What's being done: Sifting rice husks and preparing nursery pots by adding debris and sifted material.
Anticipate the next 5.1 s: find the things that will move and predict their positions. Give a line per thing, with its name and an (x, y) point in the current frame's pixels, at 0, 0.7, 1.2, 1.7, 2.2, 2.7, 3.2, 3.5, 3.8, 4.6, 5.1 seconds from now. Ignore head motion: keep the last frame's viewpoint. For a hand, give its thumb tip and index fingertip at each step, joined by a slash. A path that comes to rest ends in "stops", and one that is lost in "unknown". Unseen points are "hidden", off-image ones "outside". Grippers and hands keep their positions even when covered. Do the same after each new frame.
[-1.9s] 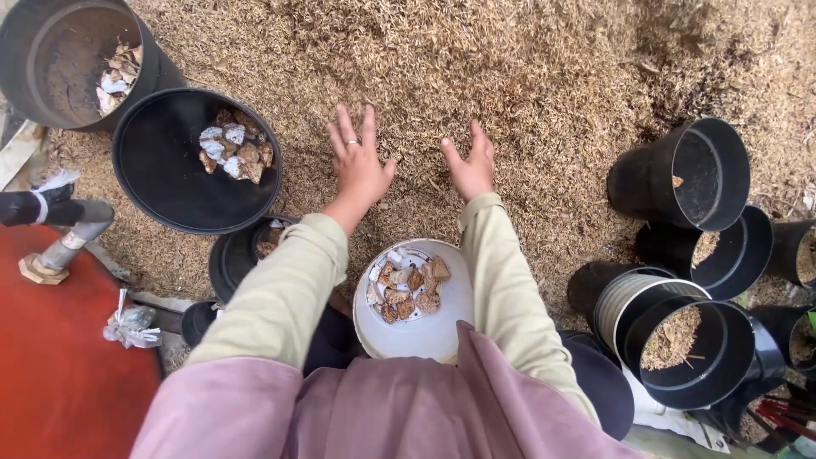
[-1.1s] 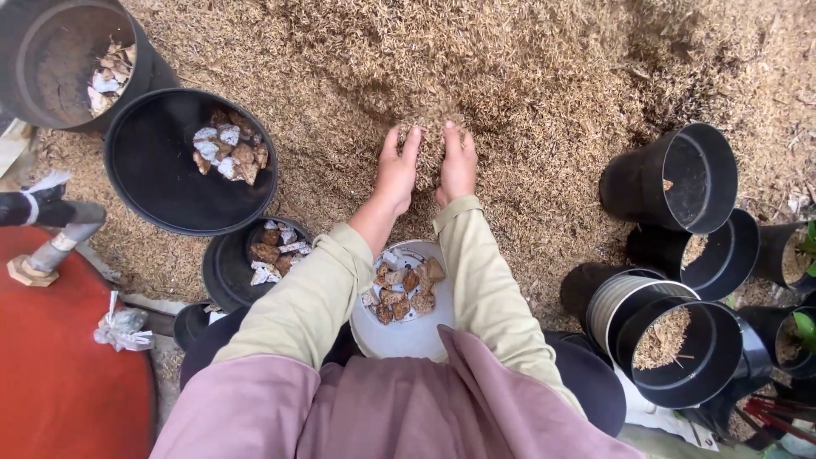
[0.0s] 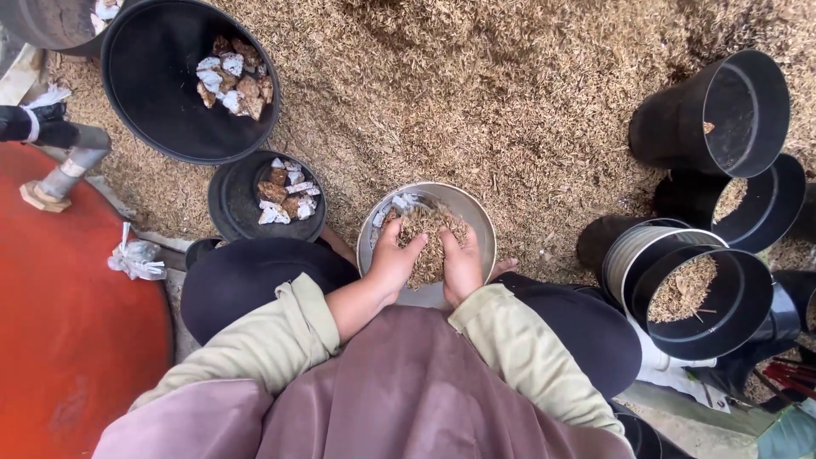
left hand: (426, 236)/(402, 221) (421, 237)/(408, 215) (417, 239)/(412, 222) (414, 249)/(422, 235) (415, 248)/(417, 227) (416, 243)/(418, 229) (424, 248)/(411, 207) (420, 255)/(418, 245) (427, 200)/(432, 196) (385, 99)/(365, 69) (391, 89)/(364, 75)
right hand: (450, 228)/(456, 221) (438, 234)/(445, 221) (430, 238)/(433, 229) (427, 236)/(434, 225) (426, 245)/(429, 225) (427, 242)/(433, 225) (431, 235)/(435, 216) (431, 234)/(424, 219) (440, 192)/(431, 180) (402, 67)/outside (456, 71)/(481, 56)

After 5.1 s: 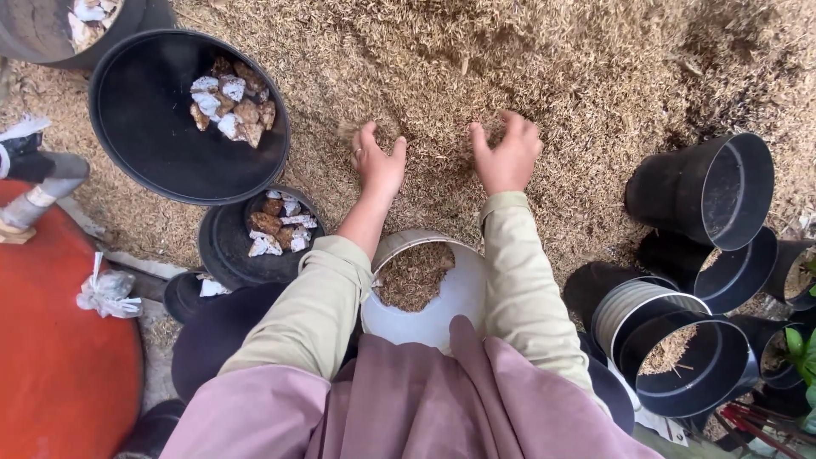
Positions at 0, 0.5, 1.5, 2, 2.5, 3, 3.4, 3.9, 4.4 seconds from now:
left hand: (405, 140)/(376, 122) (425, 138)/(392, 127) (515, 237)/(485, 184) (450, 304)/(404, 284) (431, 299)/(403, 267) (428, 283)/(401, 263) (430, 277)/(408, 257) (414, 271)/(408, 263) (425, 266)/(411, 249)
right hand: (474, 128)/(499, 116) (437, 127)/(461, 129) (569, 230)/(569, 203) (474, 306)/(478, 284) (448, 290)/(458, 274) (437, 281)/(447, 269) (443, 276)/(448, 271) (439, 284)/(444, 266) (415, 304)/(422, 276)

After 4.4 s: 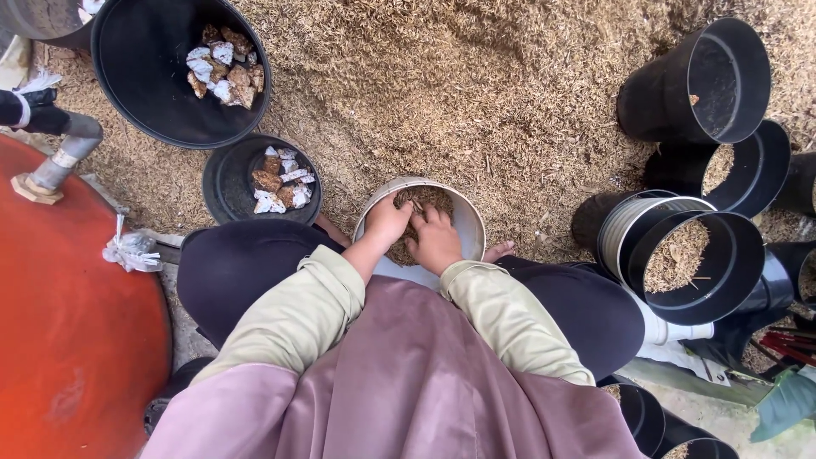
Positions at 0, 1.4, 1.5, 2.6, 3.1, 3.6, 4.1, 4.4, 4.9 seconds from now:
white plastic pot: (421, 235) (459, 233) stops
left hand: (412, 203)/(400, 192) (436, 232)/(443, 224) (438, 234)/(446, 228) (403, 126)/(393, 110) (402, 129)/(389, 108) (379, 78)/(351, 61) (375, 61)/(364, 80) (378, 52)/(367, 76) (423, 116)/(407, 123)
right hand: (407, 242)/(412, 216) (517, 207)/(509, 201) (514, 207)/(508, 198) (409, 140)/(422, 115) (408, 133)/(420, 113) (396, 61)/(429, 37) (408, 55)/(403, 67) (419, 57)/(415, 61) (471, 119)/(469, 112)

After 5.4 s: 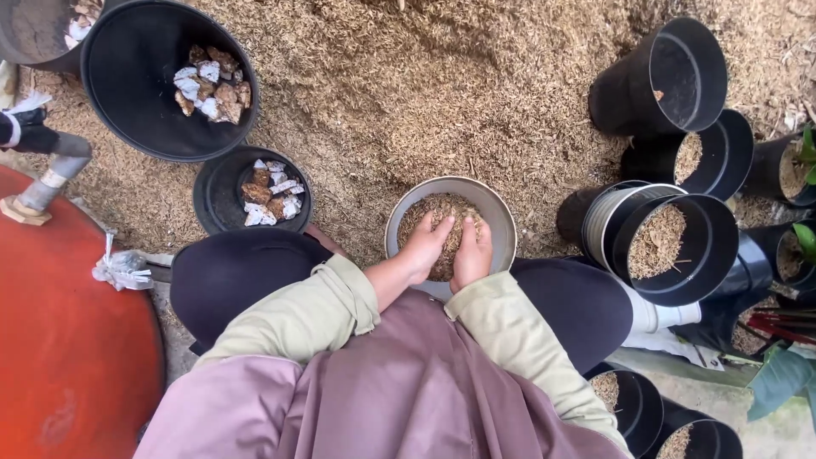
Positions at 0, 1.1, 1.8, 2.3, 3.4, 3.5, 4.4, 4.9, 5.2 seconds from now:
left hand: (451, 215)/(428, 213) (444, 232)/(432, 224) (424, 242)/(435, 231) (419, 247)/(425, 246) (380, 124)/(358, 115) (378, 117)/(361, 113) (382, 87)/(390, 97) (452, 189)/(453, 191) (455, 220)/(449, 217)
right hand: (476, 218)/(474, 215) (457, 230)/(471, 226) (438, 258)/(444, 241) (444, 259)/(452, 248) (377, 118)/(409, 105) (375, 111)/(405, 107) (411, 90)/(417, 86) (471, 207)/(484, 193) (463, 218)/(465, 217)

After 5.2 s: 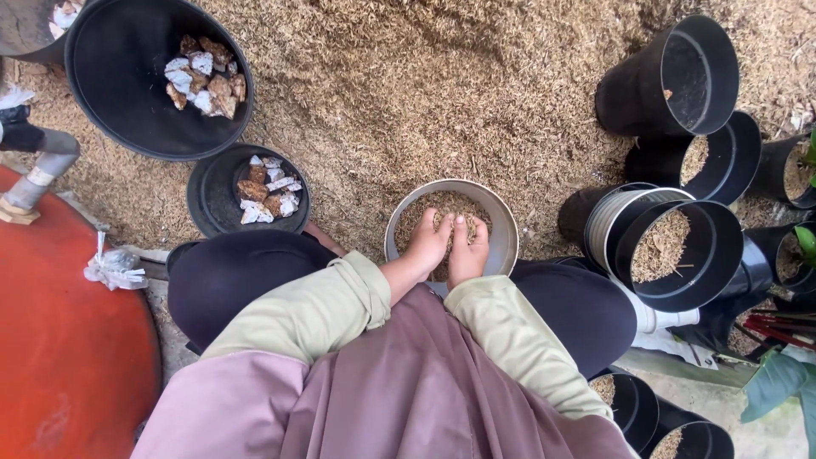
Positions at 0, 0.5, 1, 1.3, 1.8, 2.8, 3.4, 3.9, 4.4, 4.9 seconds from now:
white plastic pot: (451, 237) (451, 237) (451, 237) (451, 237) (451, 236) (443, 143) stops
left hand: (454, 220)/(448, 216) (456, 219)/(448, 224) (457, 238)/(458, 220) (445, 233)/(438, 224) (434, 243)/(442, 226) (410, 153)/(417, 137) (407, 140)/(406, 136) stops
right hand: (463, 217)/(465, 216) (462, 218)/(466, 221) (469, 224)/(476, 220) (453, 241)/(456, 230) (495, 211)/(504, 188) (495, 119)/(502, 109) (411, 146)/(408, 101) (414, 162)/(422, 123) (428, 177)/(440, 148) (424, 140)/(423, 99)

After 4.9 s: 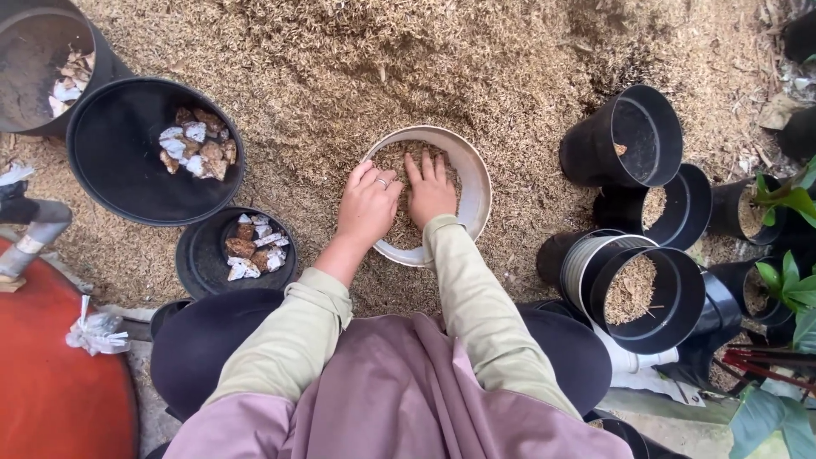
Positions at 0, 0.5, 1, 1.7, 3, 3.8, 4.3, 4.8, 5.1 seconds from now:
left hand: (395, 195)/(396, 187) (395, 190)/(394, 187) (394, 192)/(393, 190) (395, 193)/(394, 188) (396, 193)/(396, 189) (397, 192)/(398, 188) (396, 192)/(397, 188) (386, 182)/(399, 166) (372, 191)/(350, 166)
right hand: (411, 193)/(409, 156) (398, 220)/(400, 199) (399, 194)/(396, 180) (422, 219)/(434, 195) (415, 177)/(426, 153) (401, 205)/(406, 185) (473, 202)/(489, 184) (469, 213)/(476, 205) (476, 218)/(483, 210)

